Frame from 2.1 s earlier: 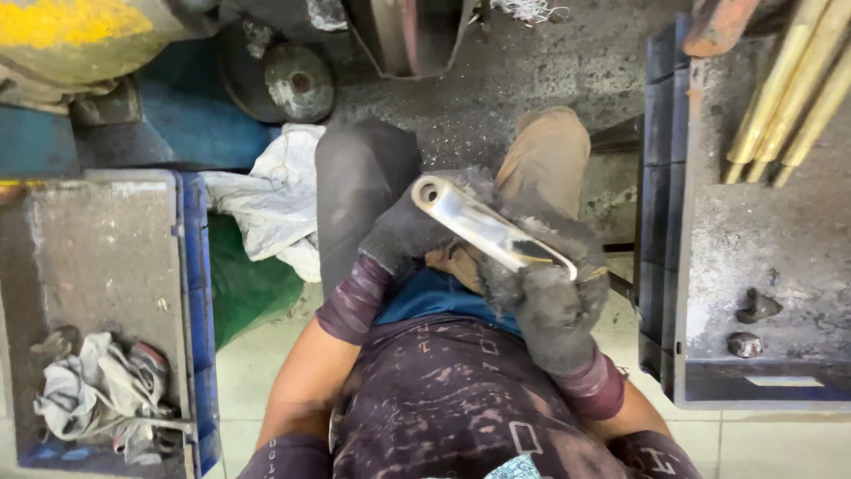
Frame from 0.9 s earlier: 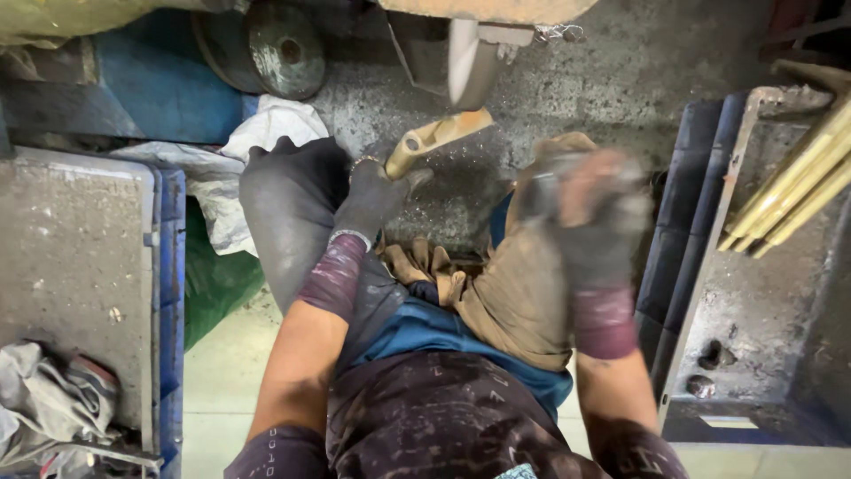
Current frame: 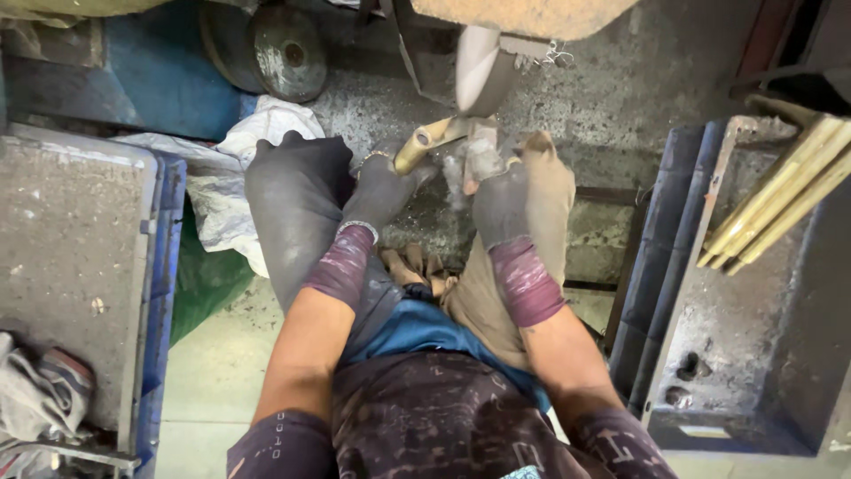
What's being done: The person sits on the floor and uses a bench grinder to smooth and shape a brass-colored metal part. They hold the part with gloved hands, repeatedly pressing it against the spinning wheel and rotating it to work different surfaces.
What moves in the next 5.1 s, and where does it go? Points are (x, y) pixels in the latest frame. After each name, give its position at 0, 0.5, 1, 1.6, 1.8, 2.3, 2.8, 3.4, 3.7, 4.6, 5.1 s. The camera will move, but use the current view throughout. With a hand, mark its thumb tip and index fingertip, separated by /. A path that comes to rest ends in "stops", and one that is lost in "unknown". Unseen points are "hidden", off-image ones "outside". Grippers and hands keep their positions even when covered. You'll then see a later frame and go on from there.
brass crank-shaped metal part: (432, 137) (459, 135) (445, 145) (439, 141) (440, 143) (445, 147) (448, 142) (447, 145) (424, 152) (446, 230) (568, 223)
reddish-brown brick-like block: (484, 144) (794, 164) (770, 133) stops
left hand: (432, 174)/(412, 154) (449, 181)/(431, 172) (431, 190)/(418, 177) (419, 183)/(395, 164) (431, 188)/(407, 162) (438, 189)/(405, 146) (425, 180)/(427, 162) (442, 184)/(442, 158) (461, 220)/(474, 188) (572, 343)/(570, 297) (516, 243)/(513, 171)
right hand: (480, 167)/(480, 162) (763, 175)/(782, 161) outside/(781, 172) (656, 369)/(675, 346) (628, 368)/(653, 347) (622, 371)/(638, 351) (651, 374)/(637, 360) (706, 368)/(685, 365) (688, 330)/(692, 305) (475, 258)/(478, 227) (529, 273)/(544, 226)

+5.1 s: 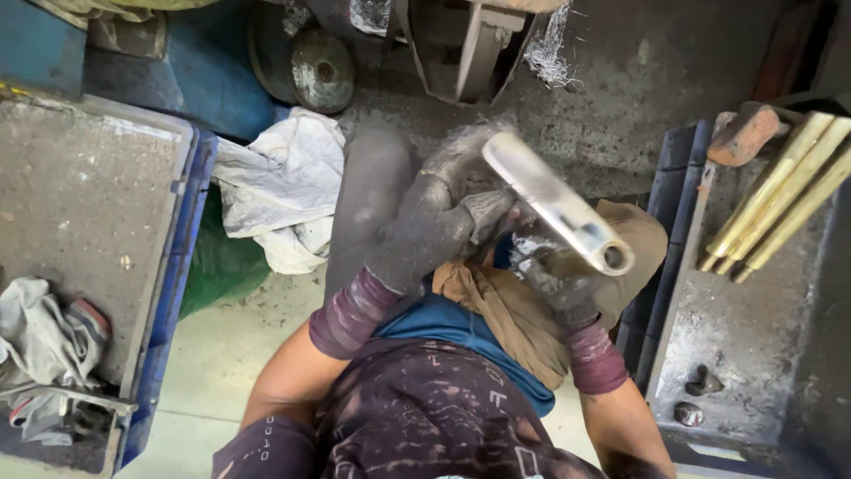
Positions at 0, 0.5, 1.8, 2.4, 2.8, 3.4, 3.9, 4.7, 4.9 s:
brass crank-shaped metal part: (558, 205) (527, 214) (517, 154) (515, 154) (527, 157) (512, 150) (501, 149) (521, 153) (516, 153)
left hand: (505, 200)/(504, 140) (485, 186)/(488, 158) (469, 125)/(472, 123) (466, 141)/(463, 133) (478, 147)/(473, 144) (469, 122)/(469, 128) (463, 128)/(460, 133) (477, 128)/(473, 131) (471, 129)/(466, 133)
right hand: (526, 265)/(541, 222) (526, 260)/(535, 234) (500, 231)/(508, 221) (497, 235)/(503, 231) (502, 234)/(511, 221) (488, 232)/(492, 223) stops

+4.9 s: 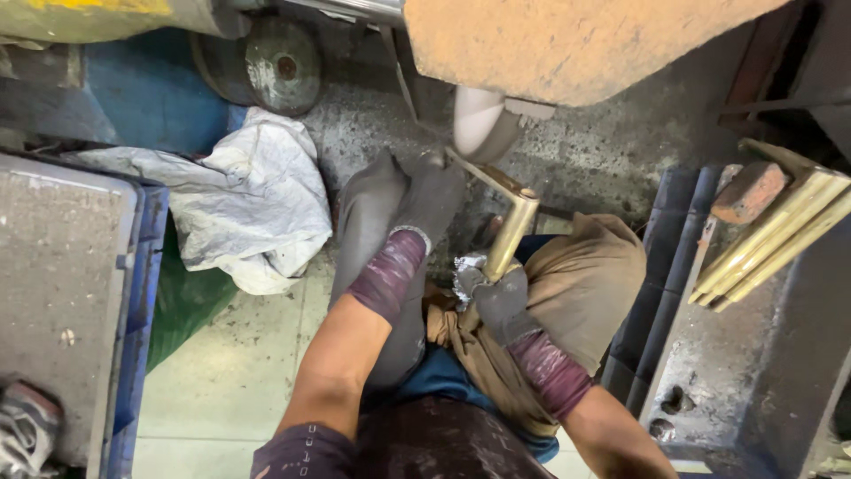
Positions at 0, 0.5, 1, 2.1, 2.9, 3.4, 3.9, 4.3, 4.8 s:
brass crank-shaped metal part: (504, 186) (496, 182) (477, 167) (592, 439) (553, 460) (518, 442) (521, 420) (496, 302) (454, 194)
left hand: (456, 160)/(449, 156) (450, 163)/(445, 161) (438, 161)/(441, 153) (645, 439)/(684, 415) outside (425, 454)/(437, 417) (448, 477)/(471, 428) (432, 361)/(441, 342) (419, 215)/(415, 180)
right hand: (467, 271)/(470, 264) (466, 266)/(469, 255) (460, 257)/(466, 250) (528, 401)/(533, 363) (546, 377)/(545, 343) (552, 371)/(551, 342) (515, 373)/(505, 352) (484, 295)/(474, 280) (439, 225)/(436, 219)

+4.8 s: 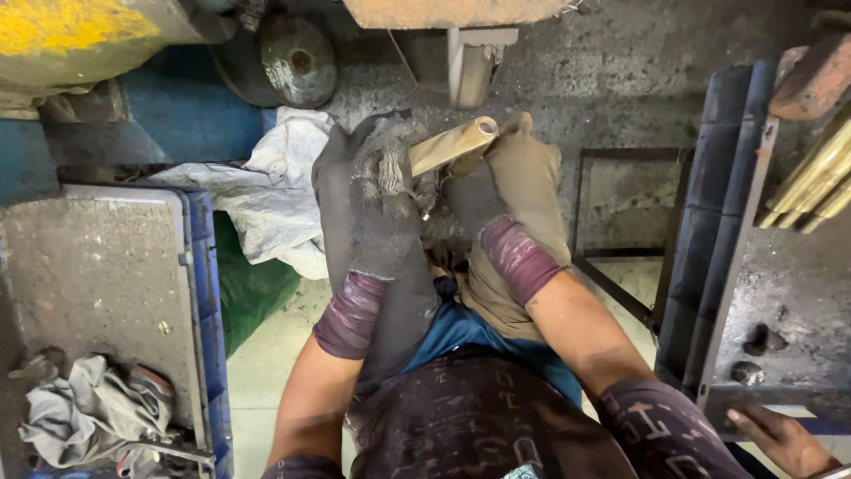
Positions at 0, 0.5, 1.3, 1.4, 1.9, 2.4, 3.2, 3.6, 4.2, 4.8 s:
brass crank-shaped metal part: (449, 146) (453, 135) (468, 128) (463, 126) (461, 116) (454, 119) (453, 116) (481, 138) (554, 322) (563, 311)
left hand: (400, 173)/(389, 139) (419, 164)/(400, 128) (416, 116)/(404, 105) (408, 116)/(403, 108) (390, 117)/(386, 96) (393, 134)/(389, 103) (407, 125)/(390, 97) (411, 119)/(396, 106) (543, 289)/(581, 243) (555, 271)/(599, 235)
right hand: (451, 184)/(449, 179) (449, 180)/(446, 176) (450, 168)/(452, 167) (445, 166)/(451, 167) (451, 160)/(458, 161) (449, 163)/(460, 165) (452, 162)/(460, 161) (477, 198)/(484, 197) (490, 330)/(493, 315) (490, 342)/(482, 333)

